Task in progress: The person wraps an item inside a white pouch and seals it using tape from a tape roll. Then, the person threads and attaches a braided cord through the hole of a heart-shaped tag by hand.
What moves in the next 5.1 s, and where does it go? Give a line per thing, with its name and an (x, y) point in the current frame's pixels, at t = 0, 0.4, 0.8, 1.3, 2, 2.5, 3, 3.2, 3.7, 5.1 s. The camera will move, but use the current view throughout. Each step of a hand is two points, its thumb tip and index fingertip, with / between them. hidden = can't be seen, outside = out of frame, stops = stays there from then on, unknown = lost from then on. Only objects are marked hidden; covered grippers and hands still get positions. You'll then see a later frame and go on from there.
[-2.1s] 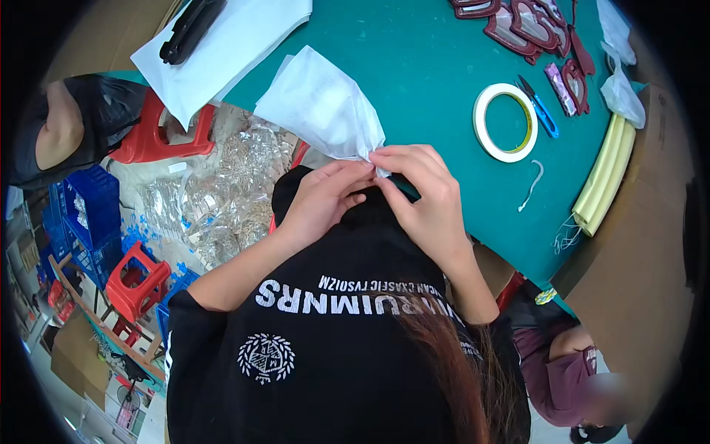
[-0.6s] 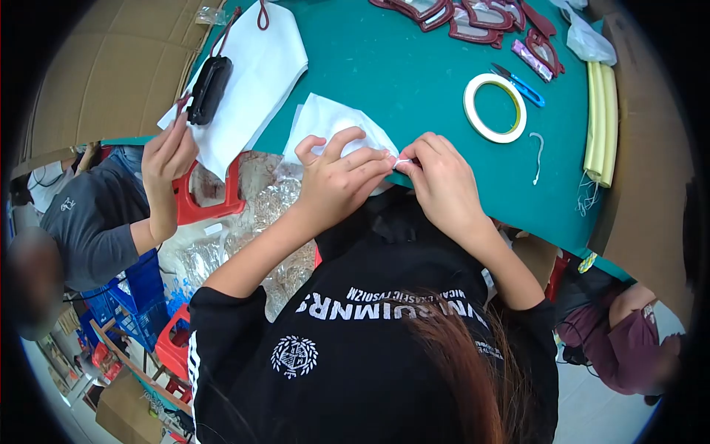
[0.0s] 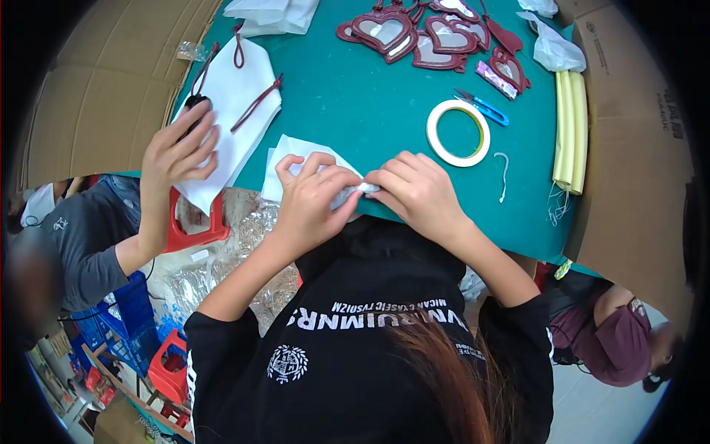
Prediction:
maroon heart-shaped mirror tag: (436, 53) (436, 53) (436, 53) (388, 65) (325, 89) (285, 106) stops
maroon heart-shaped mirror tag: (450, 36) (450, 36) (450, 36) (438, 50) (418, 73) (317, 85) stops
maroon heart-shaped mirror tag: hidden hidden hidden (486, 31) (486, 31) (486, 31) (470, 28) (448, 51) (419, 78) (419, 78)
maroon heart-shaped mirror tag: (455, 7) (455, 7) (455, 7) (455, 7) (455, 7) (455, 7) (455, 7) (455, 7) (448, 0) (431, 6)
right hand: (377, 194)/(382, 182) (372, 197)/(374, 184) (446, 79)/(451, 47) (395, 31)/(412, 1) (348, 96)/(349, 56) (399, 76)/(405, 40) (441, 48)/(453, 20) (441, 64)/(446, 35) (444, 13)/outside (388, 184)/(381, 155)

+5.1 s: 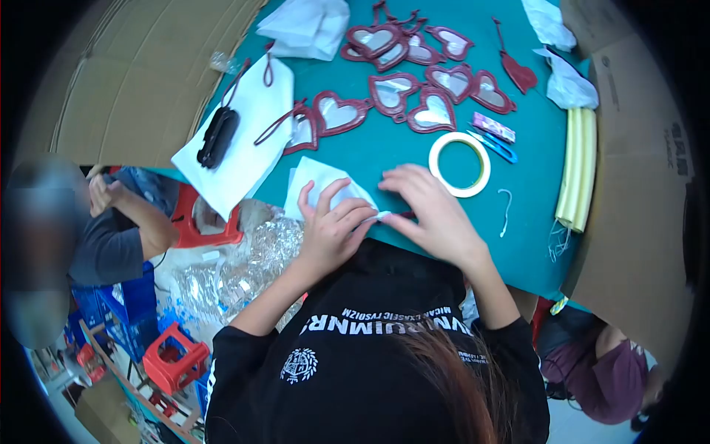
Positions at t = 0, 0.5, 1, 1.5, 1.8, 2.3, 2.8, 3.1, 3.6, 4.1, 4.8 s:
white pouch with wrapped tag and red cord: (327, 189) (325, 185) (346, 190) (336, 187) (330, 185) (314, 179) (311, 180) (326, 180) (313, 165) (329, 187) (347, 209)
dark red braided cord loop: (278, 123) (278, 123) (278, 123) (278, 123) (276, 111) (264, 79) stops
left hand: (367, 223)/(369, 215) (374, 210)/(374, 195) (352, 172)/(351, 150) (286, 95)/(280, 91) (294, 91)/(285, 83) (383, 199)/(384, 181) (380, 198)/(377, 189) (379, 189)/(375, 183) (376, 186)/(373, 179) (375, 178)/(373, 170) (381, 199)/(377, 190)

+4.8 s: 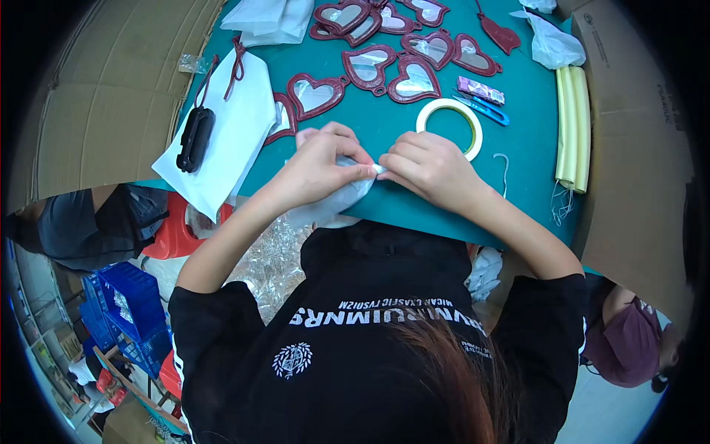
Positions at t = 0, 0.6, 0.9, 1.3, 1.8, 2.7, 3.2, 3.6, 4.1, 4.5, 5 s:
white pouch with wrapped tag and red cord: (333, 191) (337, 153) (352, 146) (341, 140) (347, 143) stops
white tape roll: (449, 130) (449, 130) (449, 130) (459, 127) (463, 157) (455, 214) (464, 231) (448, 194) (440, 191) (455, 198) (439, 201)
strip of white tape: hidden hidden hidden hidden hidden hidden (503, 189) (493, 168) (466, 184) (479, 179) (509, 189)
left hand: (369, 177)/(364, 168) (378, 193)/(386, 184) (382, 197)/(390, 191) (400, 178)/(406, 161) (458, 145)/(461, 129) (444, 150)/(456, 176) (455, 181)/(467, 198) (469, 206)/(473, 183) (454, 191)/(461, 187) (459, 203)/(471, 178) (458, 206)/(475, 183)
right hand: (384, 176)/(392, 163) (400, 185)/(406, 208) (418, 203)/(418, 223) (472, 160)/(475, 142) (509, 179)/(491, 151) (501, 206)/(504, 184) (497, 178)/(501, 167) (499, 153)/(497, 148) (495, 182)/(500, 165) (476, 178)/(482, 175) (538, 187)/(536, 181)

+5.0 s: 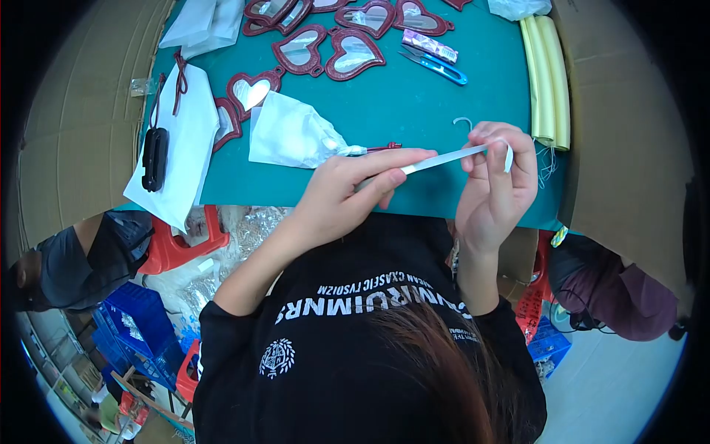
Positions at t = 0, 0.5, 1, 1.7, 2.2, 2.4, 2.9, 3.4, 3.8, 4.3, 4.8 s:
white tape roll: (383, 180) (378, 181) (399, 191) (392, 193) (380, 201) (380, 200) (377, 194) (381, 208) (366, 198) (377, 78) (373, 88)
strip of white tape: (460, 154) (460, 169) (448, 189) (447, 211) (430, 202) (423, 206) (428, 202) (416, 220) (447, 217) (405, 208) (363, 179)
left hand: (404, 182)/(423, 153) (402, 173)/(403, 171) (424, 193)/(423, 183) (398, 202)/(406, 174) (397, 211)/(391, 183) (395, 211)/(396, 186) (402, 198)/(402, 193) (401, 209)/(398, 209) (390, 197)/(396, 174) (390, 116)/(403, 95) (343, 156)/(346, 144)
right hand: (493, 147)/(491, 141) (512, 182)/(510, 160) (445, 196)/(446, 180) (432, 192)/(440, 184) (409, 202)/(418, 196) (411, 200)/(419, 192) (419, 202)/(424, 191) (424, 229)/(426, 222) (448, 228)/(454, 221) (399, 193)/(402, 177) (362, 165)/(387, 163)

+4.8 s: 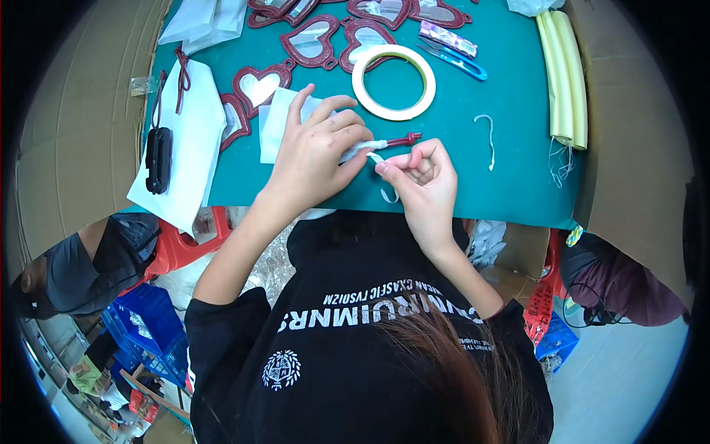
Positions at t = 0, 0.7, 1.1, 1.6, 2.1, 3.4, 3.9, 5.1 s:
white pouch with wrapped tag and red cord: (297, 128) (314, 146) (319, 147) (325, 158) (331, 160) (338, 167) (331, 182) (340, 177)
strip of white tape: (384, 180) (376, 175) (380, 171) (376, 159) (379, 153) (384, 153) (374, 168) (390, 152)
left hand: (362, 155)/(365, 142) (366, 169)/(362, 155) (368, 155)/(365, 151) (368, 156)/(364, 152) (373, 161)/(364, 149) (367, 165)/(365, 149) (362, 179)/(376, 157) (385, 173)/(387, 163)
right hand: (383, 165)/(409, 163) (376, 160)/(402, 159) (379, 161)/(406, 161) (381, 162)/(408, 166) (383, 162)/(391, 161) (382, 170)/(382, 153) (373, 180)/(375, 165) (397, 156)/(394, 146)

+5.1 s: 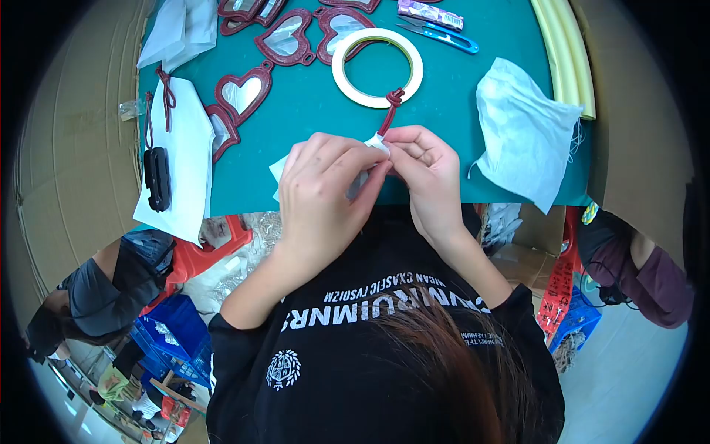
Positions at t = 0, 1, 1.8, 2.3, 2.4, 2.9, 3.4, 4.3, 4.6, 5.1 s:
white pouch with wrapped tag and red cord: (327, 178) (323, 187) (332, 183) (341, 192) (344, 191) (354, 205) (359, 196) (369, 188) (378, 186) (383, 187)
strip of white tape: (378, 144) (361, 153) (370, 145) (370, 144) (371, 147) (359, 149) (365, 139) (396, 142) (402, 132) (397, 125)
left hand: (375, 168)/(375, 157) (361, 157)/(357, 152) (357, 147)/(357, 134) (368, 158)/(364, 139) (364, 158)/(362, 138) (360, 162)/(347, 144) (372, 143)/(357, 125) (379, 152)/(374, 132) (386, 149)/(382, 131) (385, 135)/(383, 123)
right hand: (387, 147)/(383, 137) (371, 155)/(375, 148) (377, 154)/(378, 145) (380, 156)/(379, 149) (382, 157)/(381, 149) (379, 156)/(379, 150) (382, 149)/(385, 135) (394, 143)/(404, 130) (402, 134)/(421, 129) (400, 127)/(407, 118)

